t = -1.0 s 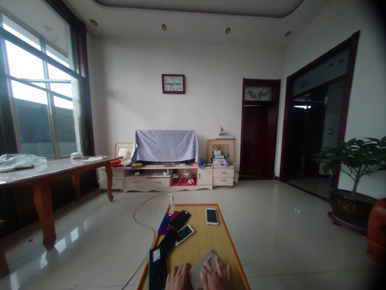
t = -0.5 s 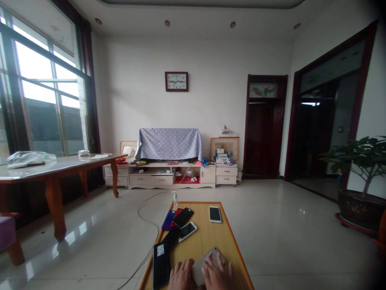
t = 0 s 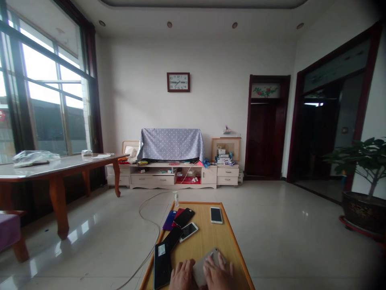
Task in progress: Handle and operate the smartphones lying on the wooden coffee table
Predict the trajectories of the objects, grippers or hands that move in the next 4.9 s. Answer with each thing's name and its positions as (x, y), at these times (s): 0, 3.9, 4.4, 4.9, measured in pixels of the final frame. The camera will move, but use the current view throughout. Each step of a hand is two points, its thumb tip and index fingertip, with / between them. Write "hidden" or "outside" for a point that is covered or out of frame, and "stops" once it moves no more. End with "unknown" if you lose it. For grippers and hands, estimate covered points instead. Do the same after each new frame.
small white wipe: (213, 257) hidden hidden (204, 267)

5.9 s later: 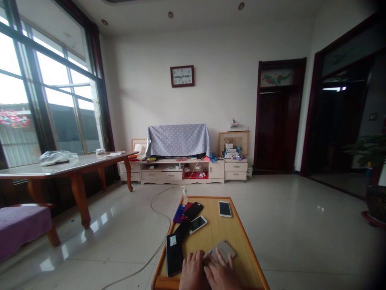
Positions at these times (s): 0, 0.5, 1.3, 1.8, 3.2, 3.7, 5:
small white wipe: (213, 253) (212, 252) (216, 248) (219, 255) (215, 254) (216, 253) (216, 245)
left hand: (206, 272)/(205, 259) (210, 275)/(205, 258) (213, 276)/(206, 260) (213, 280)/(206, 261) stops
right hand: (206, 268)/(202, 261) (207, 264)/(202, 258) (216, 259)/(214, 249) (223, 260)/(219, 254) (218, 260)/(217, 250) (213, 264)/(216, 255) (212, 256)/(215, 247)

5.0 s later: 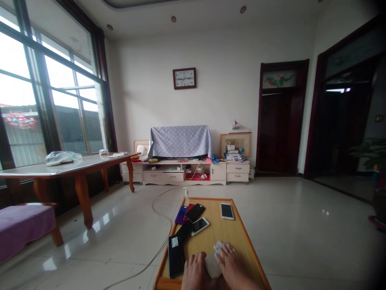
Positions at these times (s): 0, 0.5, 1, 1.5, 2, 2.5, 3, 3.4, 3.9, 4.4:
small white wipe: (218, 246) (213, 248) (215, 246) (217, 248) (222, 254) (223, 255) (221, 254) (212, 262) (210, 261) (208, 263)
left hand: (213, 282)/(207, 259) (214, 282)/(205, 254) (215, 283)/(205, 255) (213, 283)/(206, 257) (214, 283)/(207, 259) (214, 281)/(208, 261) (215, 280)/(208, 261) (210, 276)/(208, 260) (208, 274)/(207, 260) (206, 272)/(207, 258)
right hand: (215, 257)/(217, 249) (212, 256)/(209, 251) (212, 257)/(210, 250) (215, 259)/(216, 251) (221, 264)/(222, 257) (221, 266)/(221, 259) (220, 264)/(219, 260) (211, 272)/(209, 265) (209, 270)/(206, 263) (205, 270)/(202, 260)

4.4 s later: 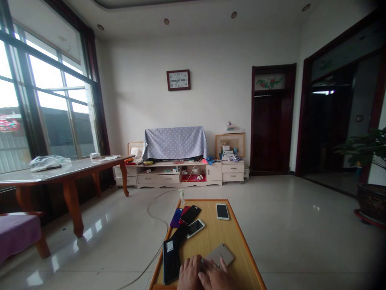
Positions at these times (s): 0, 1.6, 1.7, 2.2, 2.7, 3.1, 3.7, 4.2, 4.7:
small white wipe: (203, 267) (221, 247) (222, 248) (215, 257) (206, 265) (204, 266) (206, 251) (213, 256) (217, 258)
left hand: (201, 277)/(202, 262) (210, 286)/(203, 266) (210, 286)/(203, 266) (205, 280)/(202, 265) (205, 282)/(202, 266) (204, 280)/(202, 264) (208, 284)/(202, 263) stops
right hand: (200, 274)/(197, 264) (222, 255)/(221, 246) (224, 259)/(224, 248) unknown

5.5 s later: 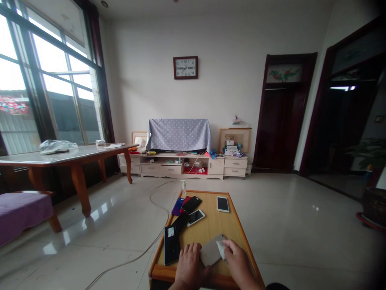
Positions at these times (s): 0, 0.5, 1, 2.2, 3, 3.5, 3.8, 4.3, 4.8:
small white wipe: (221, 249) (220, 253) (216, 257) (224, 245) (209, 256) (209, 256) (224, 242) (211, 251) (220, 245)
left hand: (207, 271)/(202, 252) (211, 264)/(207, 246) (212, 259)/(210, 260) (209, 265)/(206, 246) (204, 267)/(205, 253) (204, 267)/(204, 253) (208, 272)/(204, 255) (205, 266)/(204, 252) (209, 269)/(204, 254)
right hand: (226, 247)/(221, 246) (221, 248)/(220, 251) (218, 251)/(219, 256) (230, 248)/(223, 248) (208, 265)/(207, 255) (208, 264)/(207, 255) (218, 250)/(218, 245) (208, 258)/(208, 251) (215, 251)/(218, 244)

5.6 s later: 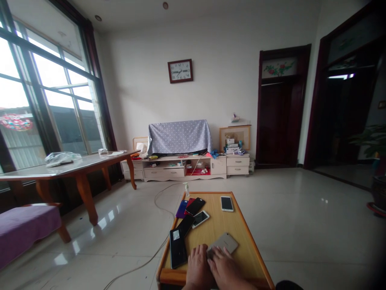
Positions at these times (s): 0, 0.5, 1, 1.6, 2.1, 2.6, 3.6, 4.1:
small white wipe: (210, 252) (209, 250) (209, 246) (217, 251) (221, 256) (219, 257) (213, 254) (212, 249)
right hand: (211, 257)/(210, 251) (209, 255)/(206, 249) (210, 252)/(205, 246) (218, 263)/(215, 253) (220, 272)/(218, 261) (218, 263)/(214, 261) (214, 260)/(209, 256) (212, 256)/(207, 251)

